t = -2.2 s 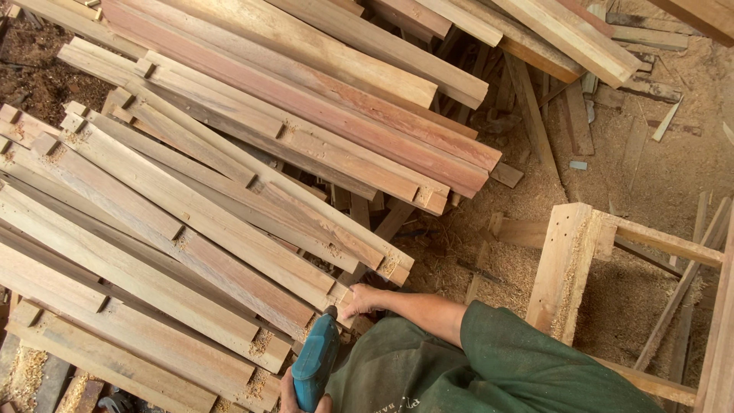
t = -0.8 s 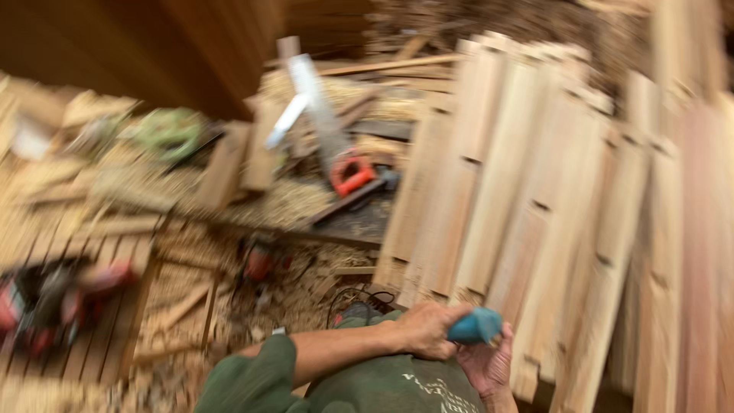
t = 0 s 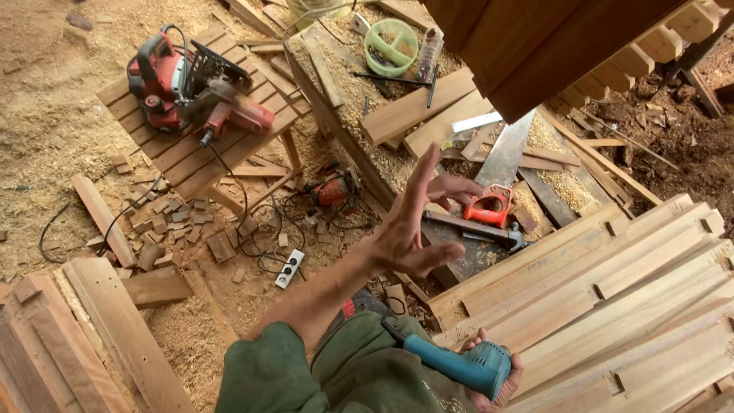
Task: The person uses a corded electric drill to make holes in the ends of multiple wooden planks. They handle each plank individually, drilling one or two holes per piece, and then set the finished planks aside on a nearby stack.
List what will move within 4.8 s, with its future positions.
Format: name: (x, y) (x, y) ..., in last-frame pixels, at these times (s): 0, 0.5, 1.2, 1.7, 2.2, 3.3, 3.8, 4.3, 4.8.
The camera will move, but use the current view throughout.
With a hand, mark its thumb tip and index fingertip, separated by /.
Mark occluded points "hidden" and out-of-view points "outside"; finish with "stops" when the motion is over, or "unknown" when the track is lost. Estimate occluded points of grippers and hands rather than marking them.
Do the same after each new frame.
teal corded electric drill: (464, 363) (460, 349) (453, 354) (439, 408) outside outside outside outside outside
left hand: (462, 244)/(431, 137) (449, 194)/(447, 146) (447, 155)/(490, 176) (466, 358)/(468, 359) outside outside (386, 387)/(365, 385) outside outside
right hand: (519, 353)/(481, 329) (515, 339)/(475, 315) (509, 355)/(475, 330) outside/(468, 404) outside outside outside outside outside

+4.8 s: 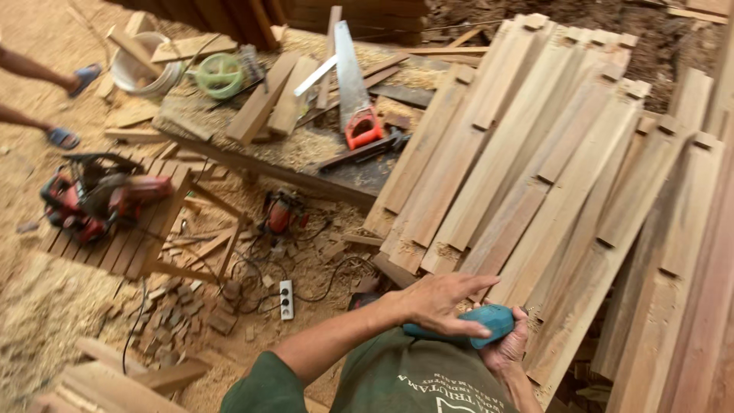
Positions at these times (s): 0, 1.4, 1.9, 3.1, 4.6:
teal corded electric drill: (476, 325) (483, 335) (498, 346) (482, 357) (492, 360)
pale yellowish notched plank: (568, 201) (568, 201) (568, 201) (568, 201) (509, 270)
left hand: (485, 339)/(499, 275) (453, 352)/(478, 317) (465, 361)/(493, 330) (457, 370)/(476, 337) (466, 366)/(489, 342)
right hand: (517, 306)/(487, 301) (509, 393)/(530, 399) outside (492, 378)/(496, 380) (469, 357)/(480, 363)

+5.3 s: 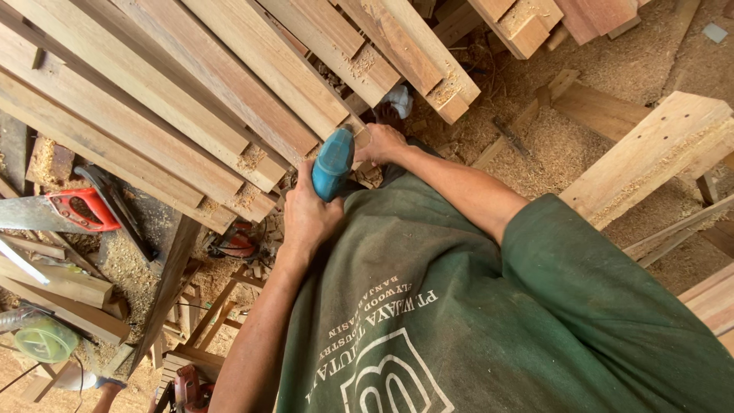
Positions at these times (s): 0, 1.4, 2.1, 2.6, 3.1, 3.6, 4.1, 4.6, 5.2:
teal corded electric drill: (333, 163) (270, 175) (261, 183) (255, 183) (260, 184) (256, 193) (265, 189) (256, 190) (264, 180)
pale yellowish notched plank: (258, 44) (181, 32) outside outside (47, 11) (106, 62) (106, 62) (106, 62) (58, 18)
left hand: (332, 198)/(316, 160) (286, 208)/(254, 167) (280, 210)/(245, 175) (277, 212)/(245, 176) (280, 214)/(247, 181) (277, 219)/(247, 191) (285, 218)/(250, 181) (278, 218)/(245, 183) (282, 208)/(252, 174)
right hand: (344, 161)/(362, 135) (295, 125)/(320, 120) (303, 116)/(316, 84) (301, 124)/(316, 89) (303, 138)/(298, 107) (294, 91)/(286, 65) (303, 147)/(251, 143) (345, 134)/(347, 90) (296, 159)/(303, 149)

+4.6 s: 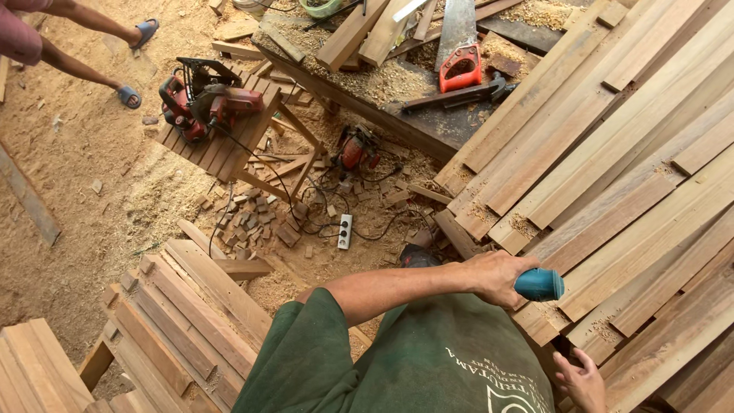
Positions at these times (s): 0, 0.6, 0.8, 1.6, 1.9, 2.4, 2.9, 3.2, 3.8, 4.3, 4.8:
teal corded electric drill: (539, 285) (554, 297) (555, 296) (547, 340) (553, 359) (547, 354) (562, 365) (565, 366) (554, 358) (550, 353) (571, 370)
pale yellowish notched plank: (677, 212) (723, 204) (717, 208) (685, 321) (685, 345) (684, 342) (707, 343) outside outside outside outside
left hand: (512, 299)/(538, 271) (527, 309)/(553, 283) (529, 310)/(555, 279) (514, 345)/(555, 325) (519, 359)/(552, 339) (515, 353)/(549, 333) (529, 362)/(565, 349) (533, 363)/(567, 347) (526, 357)/(558, 340) (520, 347)/(551, 335) (544, 369)/(580, 350)
right hand: (548, 342)/(574, 340) (537, 303)/(531, 300) (540, 309)/(543, 310) (556, 355)/(558, 352) (558, 358)/(563, 350) (537, 355)/(560, 366) (541, 356)/(567, 370) (546, 360)/(564, 365) (547, 365)/(555, 364) (540, 361)/(551, 365) (545, 360)/(546, 360)

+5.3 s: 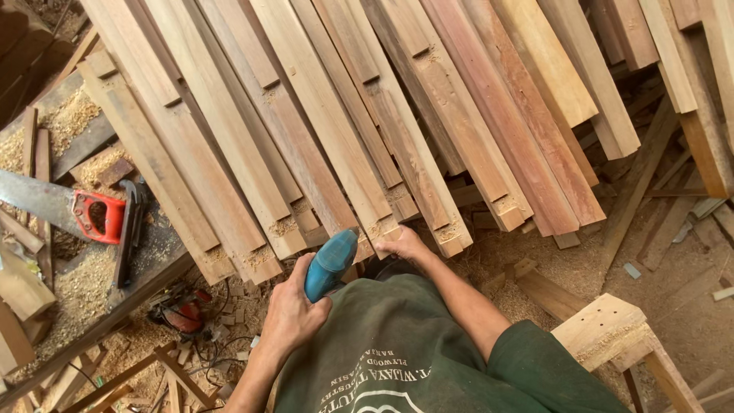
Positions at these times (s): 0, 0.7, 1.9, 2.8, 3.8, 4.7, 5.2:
teal corded electric drill: (330, 263) (311, 278) (343, 285) (343, 281) (321, 272) (201, 246) (169, 208)
pale yellowish notched plank: (312, 98) (311, 108) stops
tan notched plank with dark streaks: (376, 80) (376, 80) (389, 127) (367, 88) stops
left hand: (324, 298)/(313, 251) (304, 316)/(293, 272) (326, 327)/(321, 280) (330, 322)/(325, 273) (320, 313)/(304, 267) (223, 301)/(183, 250) (184, 249)/(156, 201)
right hand: (372, 245)/(382, 231) (356, 261)/(365, 255) (442, 241)/(458, 225) (467, 230)/(474, 229) (346, 235)/(325, 255) (226, 224)/(229, 232) (352, 258)/(359, 252)

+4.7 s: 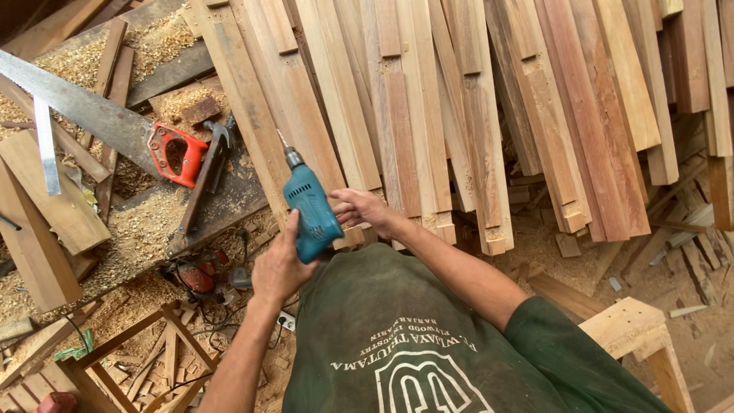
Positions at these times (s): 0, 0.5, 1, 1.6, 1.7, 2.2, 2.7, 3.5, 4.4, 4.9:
teal corded electric drill: (307, 206) (270, 163) (278, 155) (278, 163) stops
tan notched plank with dark streaks: (477, 76) (477, 76) (477, 76) (477, 76) (477, 76) (477, 76) (477, 76) (478, 90) (398, 108) (388, 266)
left hand: (317, 263)/(292, 208) (275, 207)/(260, 153) (293, 203)/(271, 143) (323, 241)/(308, 201) (321, 241)/(304, 203) (308, 236)/(285, 205) (314, 248)/(294, 219) (391, 246)/(371, 219) (379, 177)/(370, 207) (317, 331)/(305, 341)
right hand: (340, 189)/(328, 197) (429, 240)/(431, 236) (442, 266)/(446, 263) (445, 236)/(437, 244) (449, 232)/(446, 244) (452, 230)/(455, 242) (517, 254)/(526, 274) (490, 229)/(488, 224) (406, 258)/(395, 251) (511, 154)/(521, 152)

